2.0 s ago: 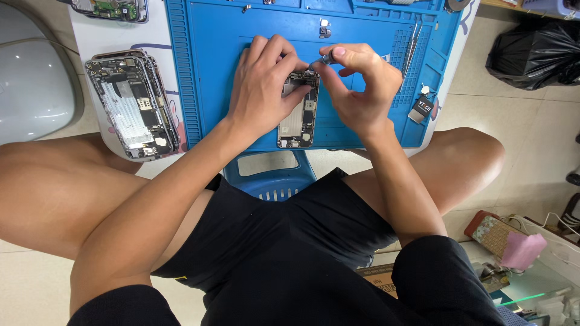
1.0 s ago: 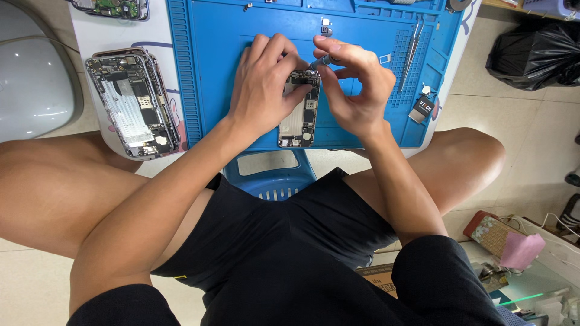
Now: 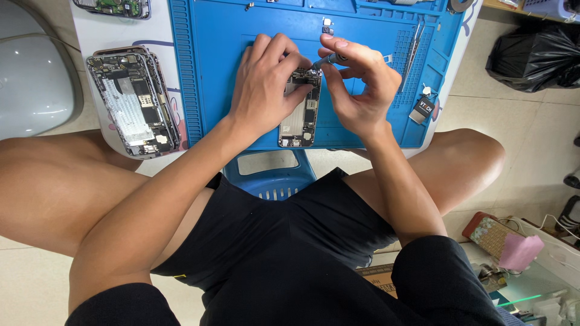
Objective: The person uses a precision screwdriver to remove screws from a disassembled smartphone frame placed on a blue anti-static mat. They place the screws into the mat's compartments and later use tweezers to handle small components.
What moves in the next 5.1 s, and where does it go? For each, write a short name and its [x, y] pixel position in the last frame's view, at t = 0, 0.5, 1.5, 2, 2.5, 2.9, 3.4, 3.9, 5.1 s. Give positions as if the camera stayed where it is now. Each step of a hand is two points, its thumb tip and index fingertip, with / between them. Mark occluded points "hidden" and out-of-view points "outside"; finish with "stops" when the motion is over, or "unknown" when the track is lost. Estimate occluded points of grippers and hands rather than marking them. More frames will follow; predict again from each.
blue-grey precision screwdriver: [329, 60] [329, 61] [377, 29] [379, 32] [377, 34] [378, 33] [379, 33] [377, 34] [339, 64]
left hand: [312, 86]/[304, 68] [312, 86]/[305, 66] [308, 54]/[306, 44] [327, 46]/[325, 38] [327, 44]/[328, 43] [310, 32]/[304, 36] [297, 30]/[292, 28] [294, 38]/[290, 22] [305, 88]/[304, 68]
right hand: [324, 63]/[337, 47] [323, 64]/[336, 50] [391, 26]/[418, 18] [398, 30]/[423, 16] [393, 31]/[418, 16] [394, 29]/[420, 16] [394, 30]/[421, 17] [392, 31]/[419, 19] [330, 70]/[352, 48]

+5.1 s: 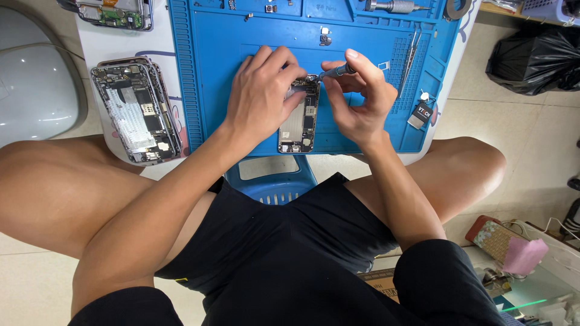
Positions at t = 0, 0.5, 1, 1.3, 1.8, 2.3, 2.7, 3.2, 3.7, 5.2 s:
blue-grey precision screwdriver: [336, 72] [332, 71] [329, 74] [327, 75] [324, 77] [326, 75] [324, 79] [334, 78] hidden [327, 79]
right hand: [328, 77]/[348, 56] [324, 77]/[343, 55] [323, 80]/[340, 58] [323, 81]/[337, 61] [318, 77]/[329, 67] [320, 74]/[328, 65] [326, 76]/[322, 74] [317, 71]/[343, 75] [314, 77]/[352, 87] [332, 84]/[329, 70]

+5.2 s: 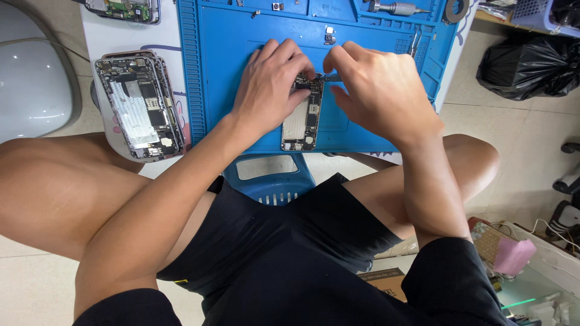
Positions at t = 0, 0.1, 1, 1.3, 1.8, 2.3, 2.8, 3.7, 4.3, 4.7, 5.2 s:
blue-grey precision screwdriver: [333, 78] [333, 80] [330, 77] [330, 76] [363, 62] [344, 54] [341, 51] [356, 47] [374, 54] [417, 68] [342, 89]
left hand: [309, 93]/[307, 77] [309, 93]/[308, 75] [307, 92]/[310, 76] [307, 92]/[310, 74] [308, 94]/[311, 72] [310, 89]/[296, 64] [312, 89]/[300, 50] [316, 87]/[307, 45] [314, 93]/[301, 65] [308, 93]/[304, 69] [305, 91]/[297, 79]
right hand: [338, 83]/[336, 69] [325, 81]/[333, 62] [322, 70]/[326, 60] [328, 71]/[327, 63] [358, 58]/[364, 56] [340, 54]/[342, 53] [341, 53]/[340, 49] [352, 49]/[353, 47] [357, 50]/[366, 51] [438, 40]/[409, 62] [328, 90]/[330, 84]

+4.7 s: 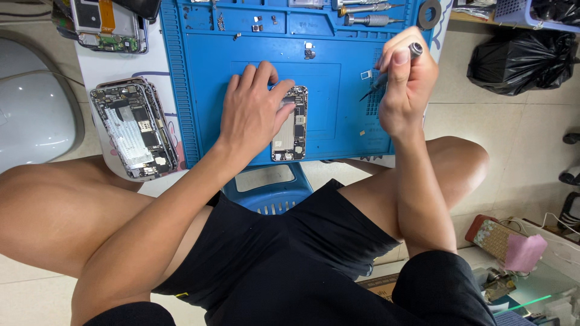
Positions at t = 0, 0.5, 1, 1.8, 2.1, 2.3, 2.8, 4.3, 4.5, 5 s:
blue-grey precision screwdriver: [388, 76] [324, 99] [326, 87] [321, 83] [308, 80] [306, 81] [305, 82] [336, 78] [336, 78] [340, 72]
left hand: [293, 105]/[288, 83] [290, 104]/[282, 93] [282, 102]/[276, 89] [283, 104]/[271, 82] [285, 107]/[278, 83] [285, 107]/[277, 83] [285, 103]/[275, 84] outside outside [266, 33]/[260, 28]
right hand: [402, 49]/[381, 71] [311, 101]/[313, 95] [318, 88]/[314, 84] [329, 83]/[317, 81] [308, 77]/[300, 78] [305, 77]/[299, 80] [293, 81]/[302, 62] [344, 71]/[350, 58] [344, 70]/[349, 59] [338, 68]/[367, 47]

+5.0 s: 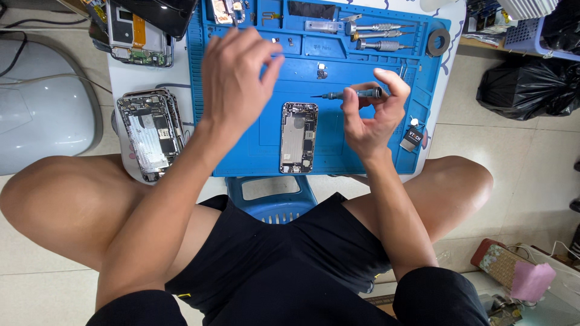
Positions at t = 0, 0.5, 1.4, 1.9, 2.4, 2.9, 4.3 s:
blue-grey precision screwdriver: [350, 94] [324, 99] [308, 98] [307, 98] [305, 99] [304, 101] [302, 96]
left hand: [282, 55]/[277, 50] [293, 136]/[287, 100] stops
right hand: [348, 90]/[376, 73] [320, 101]/[335, 90] [305, 98]/[314, 92] [303, 97]/[313, 91] [300, 98]/[310, 94] [297, 102]/[308, 96] [303, 95]/[308, 83]

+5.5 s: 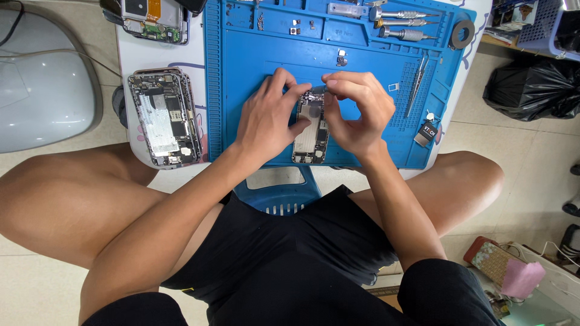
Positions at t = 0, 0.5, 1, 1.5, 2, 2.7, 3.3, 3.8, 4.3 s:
right hand: [330, 89]/[329, 87] [334, 86]/[330, 81] [330, 89]/[331, 81] [322, 87]/[329, 89] [329, 90]/[333, 85] [312, 91]/[327, 81] [317, 90]/[327, 80] [322, 91]/[315, 79] [313, 89]/[319, 80]

